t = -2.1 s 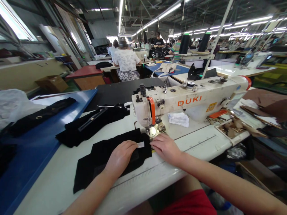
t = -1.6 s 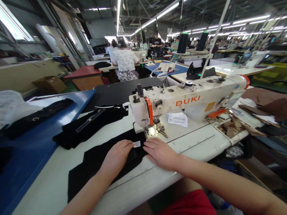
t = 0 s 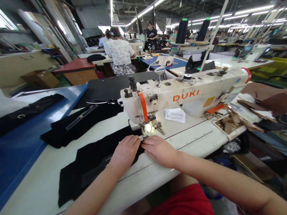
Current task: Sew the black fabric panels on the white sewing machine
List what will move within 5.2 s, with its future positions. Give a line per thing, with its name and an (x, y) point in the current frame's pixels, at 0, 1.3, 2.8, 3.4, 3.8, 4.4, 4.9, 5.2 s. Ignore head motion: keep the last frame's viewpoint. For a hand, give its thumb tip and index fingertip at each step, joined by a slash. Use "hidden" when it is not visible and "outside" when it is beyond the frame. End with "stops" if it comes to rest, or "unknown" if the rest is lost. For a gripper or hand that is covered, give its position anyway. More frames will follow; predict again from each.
black fabric panel with zipper: (100, 165) (107, 154) (72, 130) (74, 121) (69, 125) stops
black fabric panel with zipper: hidden hidden hidden hidden hidden outside (107, 192) (106, 194)
small white label: (131, 140) (133, 134) hidden hidden hidden hidden hidden hidden
left hand: (137, 144)/(141, 142) (143, 141)/(144, 132) (27, 149)/(32, 137) (33, 142)/(22, 131) unknown
right hand: (144, 151)/(141, 149) (147, 134)/(146, 135) (147, 139)/(145, 142) (148, 142)/(145, 142) (148, 143)/(145, 143) (149, 141)/(145, 143) (139, 154)/(134, 160) (130, 145)/(130, 150)

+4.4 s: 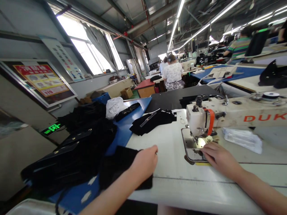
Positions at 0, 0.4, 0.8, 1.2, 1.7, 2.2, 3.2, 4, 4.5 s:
black fabric panel with zipper: (125, 169) (170, 175) (170, 175) (165, 155) (165, 156) (163, 154) (166, 154) (164, 154) (164, 153)
left hand: (152, 153)/(156, 154) (188, 149)/(188, 140) (188, 168)/(189, 150) (183, 156)/(186, 145) (188, 160)/(191, 148) (187, 161)/(190, 150) (199, 157)/(208, 147) (188, 150)/(194, 153) (192, 150)/(195, 152)
right hand: (204, 152)/(199, 152) (195, 159)/(189, 162) (187, 147)/(187, 152) (191, 148)/(191, 150) (219, 144)/(213, 141) (245, 142)/(243, 144) (201, 152)/(202, 156) (200, 165)/(195, 162) (201, 163)/(197, 160)

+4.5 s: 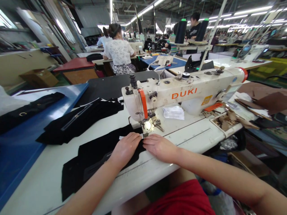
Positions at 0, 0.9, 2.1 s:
black fabric panel with zipper: (102, 159) (101, 161) (107, 150)
small white label: (131, 137) (131, 139) (133, 131)
left hand: (138, 141)/(142, 141) (139, 146)/(143, 139) (142, 138)/(145, 130)
right hand: (146, 150)/(143, 148) (146, 139)/(144, 139) (146, 132)/(147, 134)

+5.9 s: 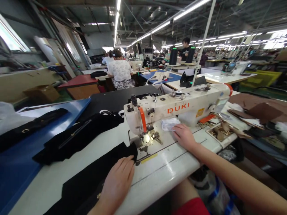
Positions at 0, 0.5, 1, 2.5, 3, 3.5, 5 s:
black fabric panel with zipper: (93, 185) (98, 184) (100, 175) (100, 175) (99, 175) (100, 175) (107, 166)
small white label: hidden hidden (136, 157) (136, 150) (136, 150) (133, 150) (133, 143)
left hand: (134, 167)/(135, 165) (133, 173)/(140, 163) (133, 164)/(134, 148) (134, 154)/(137, 156) (134, 154)/(138, 154) (133, 155)/(138, 153) (141, 150)/(144, 143)
right hand: (172, 132)/(169, 131) (174, 129)/(173, 131) (144, 151)/(146, 154) (144, 165)/(140, 163) (144, 165)/(140, 163) (144, 153)/(144, 153) (146, 145)/(147, 147)

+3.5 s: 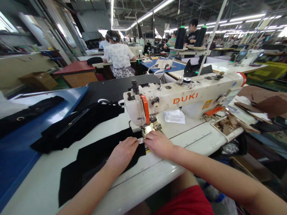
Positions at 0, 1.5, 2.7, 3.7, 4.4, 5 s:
black fabric panel with zipper: (100, 164) (107, 156) (62, 180) (69, 125) stops
black fabric panel with zipper: hidden hidden hidden hidden outside (99, 163)
small white label: (134, 141) (134, 134) hidden hidden hidden hidden
left hand: (134, 146)/(139, 144) (142, 141)/(145, 134) (66, 177)/(80, 159) outside unknown
right hand: (145, 144)/(145, 144) (147, 136)/(148, 138) (149, 139)/(147, 142) (149, 143)/(146, 142) (150, 139)/(147, 142) (177, 121)/(174, 120)

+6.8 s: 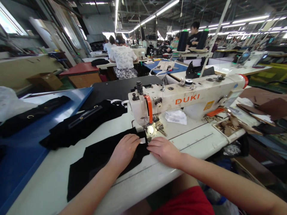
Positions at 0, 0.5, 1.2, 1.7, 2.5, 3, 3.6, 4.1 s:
black fabric panel with zipper: (108, 161) (107, 161) (107, 162) (110, 157) (113, 152) (112, 151) (98, 172) (24, 120)
small white label: (140, 141) (135, 140) (136, 141) (136, 139) (137, 135) (137, 133) (131, 144) hidden
left hand: (136, 143)/(142, 142) (141, 144)/(145, 145) (142, 145)/(146, 143) (145, 147)/(147, 138) (146, 141)/(147, 133) (146, 139)/(146, 132) (135, 160)/(134, 141) (39, 130)/(44, 117)
right hand: (150, 150)/(147, 150) (149, 154)/(146, 153) (150, 149)/(147, 149) (149, 140)/(149, 140) (151, 136)/(150, 137) (151, 135)/(150, 137) (152, 137)/(151, 139) (152, 138)/(149, 141)

